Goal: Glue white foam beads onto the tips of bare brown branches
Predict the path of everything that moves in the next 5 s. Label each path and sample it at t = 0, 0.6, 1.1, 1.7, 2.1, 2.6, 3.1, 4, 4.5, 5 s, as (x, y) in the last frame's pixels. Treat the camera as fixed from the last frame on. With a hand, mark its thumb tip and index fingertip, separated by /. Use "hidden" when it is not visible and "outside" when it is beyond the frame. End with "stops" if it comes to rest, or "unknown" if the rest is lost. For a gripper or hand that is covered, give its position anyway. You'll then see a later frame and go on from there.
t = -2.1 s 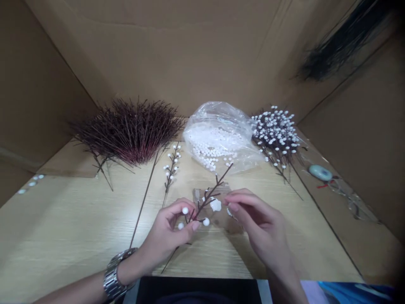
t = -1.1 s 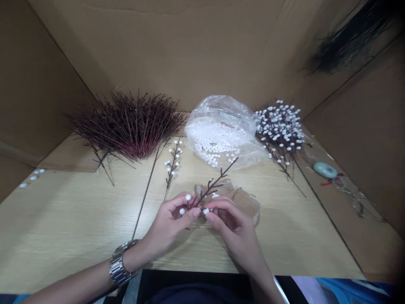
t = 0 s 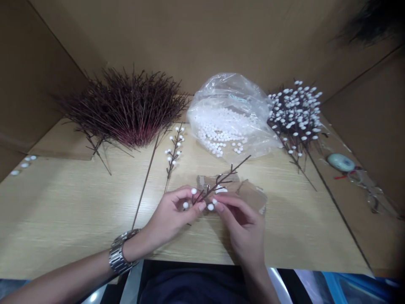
right hand: (215, 204)/(214, 200) (214, 203)/(212, 200) (212, 204)/(210, 198) (212, 205)/(209, 200) (211, 205)/(208, 200) (211, 204)/(209, 199) (211, 205)/(208, 201) (209, 205)/(209, 198) (252, 154)/(249, 160) (248, 148)/(242, 149)

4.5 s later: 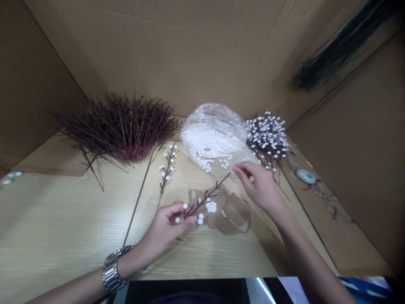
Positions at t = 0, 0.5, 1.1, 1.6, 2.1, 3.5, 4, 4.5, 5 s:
brown branch with white beads: (194, 210) (193, 210) (194, 212) (196, 215) (194, 227) (186, 217) (187, 219) stops
white foam bead: (201, 216) (200, 216) (201, 218) (204, 220) (188, 222) (179, 216) stops
white foam bead: hidden hidden hidden hidden hidden (214, 198) (198, 211) stops
right hand: (236, 170)/(234, 175) (233, 164)/(228, 166) (232, 183)/(225, 179) (232, 183)/(229, 186) (225, 183)/(226, 186) (215, 199)/(214, 189) (200, 215)/(198, 209) (198, 215)/(194, 209) (197, 216)/(193, 211)

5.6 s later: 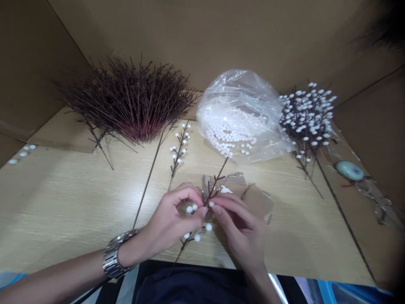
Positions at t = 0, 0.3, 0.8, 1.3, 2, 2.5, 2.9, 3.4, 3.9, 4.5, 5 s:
white foam bead: (211, 204) (211, 205) (212, 204) (211, 204) (211, 205) (209, 204) (208, 205) (210, 203) (215, 202) (236, 197) (217, 202)
left hand: (206, 209)/(201, 213) (207, 210)/(202, 213) (208, 208)/(202, 212) (208, 208)/(202, 213) (210, 207)/(201, 213) (208, 209)/(200, 213) (207, 209)/(200, 213) (211, 206)/(200, 212) (210, 208)/(199, 213) (205, 201)/(195, 210) (210, 205)/(199, 214)
right hand: (213, 207)/(209, 203) (213, 208)/(208, 204) (214, 207)/(211, 202) (212, 208)/(210, 203) (212, 206)/(210, 201) (210, 206)/(208, 201) (210, 207)/(208, 202) (210, 208)/(210, 200) (218, 204)/(218, 198) (241, 201)/(237, 193) (217, 205)/(218, 198)

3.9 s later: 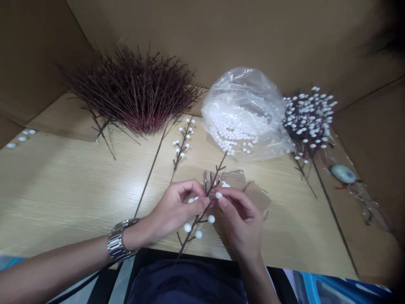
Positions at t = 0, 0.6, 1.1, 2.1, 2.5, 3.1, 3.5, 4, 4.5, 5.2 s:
white foam bead: (218, 195) (239, 190) (220, 195) (214, 196) (214, 192) (220, 196) (218, 196) (215, 195) (215, 192) (220, 195)
left hand: (214, 199)/(202, 205) (208, 194)/(199, 202) (214, 197)/(203, 205) (214, 199)/(204, 206) (214, 193)/(206, 203) (220, 199)/(209, 206) (217, 198)/(206, 206) (212, 197)/(203, 206) (213, 197)/(204, 204) (215, 198)/(208, 205)
right hand: (221, 197)/(222, 190) (244, 194)/(240, 187) (220, 198)/(221, 191) (214, 201)/(216, 196) (217, 200)/(221, 187) (225, 196)/(221, 193) (220, 197)/(217, 193) (273, 153)/(266, 152) (254, 151)/(248, 153) (228, 151)/(225, 156)

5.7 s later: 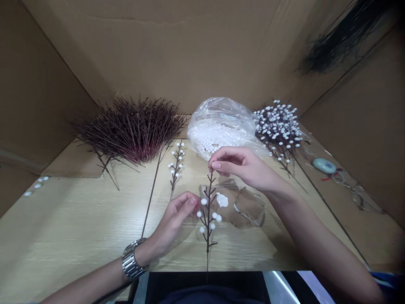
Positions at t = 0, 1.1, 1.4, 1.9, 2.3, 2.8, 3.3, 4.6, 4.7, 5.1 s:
brown branch with white beads: (208, 215) (196, 219) (193, 218) (193, 220) (193, 220) (193, 220) (192, 220) (196, 223) (197, 226) (200, 232)
white foam bead: (204, 201) (193, 207) (190, 208) (191, 209) (190, 207) (191, 207) (190, 207) (193, 210) (195, 213) (198, 217)
white foam bead: hidden hidden (208, 197) (204, 201) (204, 201) (203, 202) (203, 202) (207, 207) (209, 211) (213, 218)
left hand: (195, 197)/(201, 208) (204, 207)/(196, 213) (203, 205)/(193, 212) (203, 207)/(193, 213) (203, 207)/(194, 212) (202, 206)/(194, 212) (202, 205)/(194, 211) (205, 210)/(195, 215) (208, 214)/(196, 218) (213, 223)/(202, 224)
right hand: (209, 166)/(211, 169) (213, 176)/(209, 172) (209, 199)/(205, 196) (207, 204)/(203, 200) (207, 204)/(201, 200) (207, 204)/(201, 201) (205, 204)/(200, 201) (223, 161)/(217, 160) (217, 171)/(211, 170) (214, 190)/(209, 189)

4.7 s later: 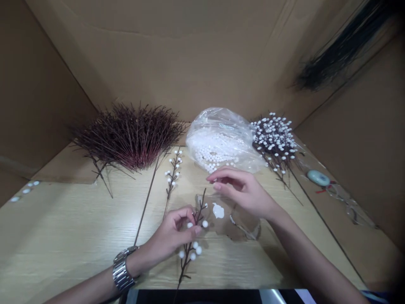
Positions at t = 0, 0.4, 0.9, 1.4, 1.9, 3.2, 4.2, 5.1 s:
brown branch with white beads: (192, 240) (194, 247) (203, 248) (198, 248) (199, 242) (196, 236) (197, 232) (196, 236)
white foam bead: (190, 225) (193, 231) (193, 229) (193, 227) (192, 222) (191, 219) (190, 215) (191, 219)
white foam bead: (204, 224) (209, 233) (206, 237) (204, 243) (205, 236) (201, 234) (201, 229) (201, 234)
white foam bead: hidden hidden hidden (215, 193) (216, 191) (205, 215) (204, 211) (206, 216)
left hand: (203, 227)/(191, 230) (208, 237)/(197, 237) (196, 220)/(208, 219) (204, 235)/(203, 235) (206, 228)/(200, 232) (203, 225)/(197, 229) (203, 220)/(200, 224) (203, 224)/(200, 225)
right hand: (214, 183)/(208, 181) (210, 203)/(205, 201) (213, 201)/(213, 201) (207, 200)/(210, 202) (208, 196)/(207, 196) (207, 216)/(204, 212) (205, 213)/(204, 210) (233, 173)/(228, 170)

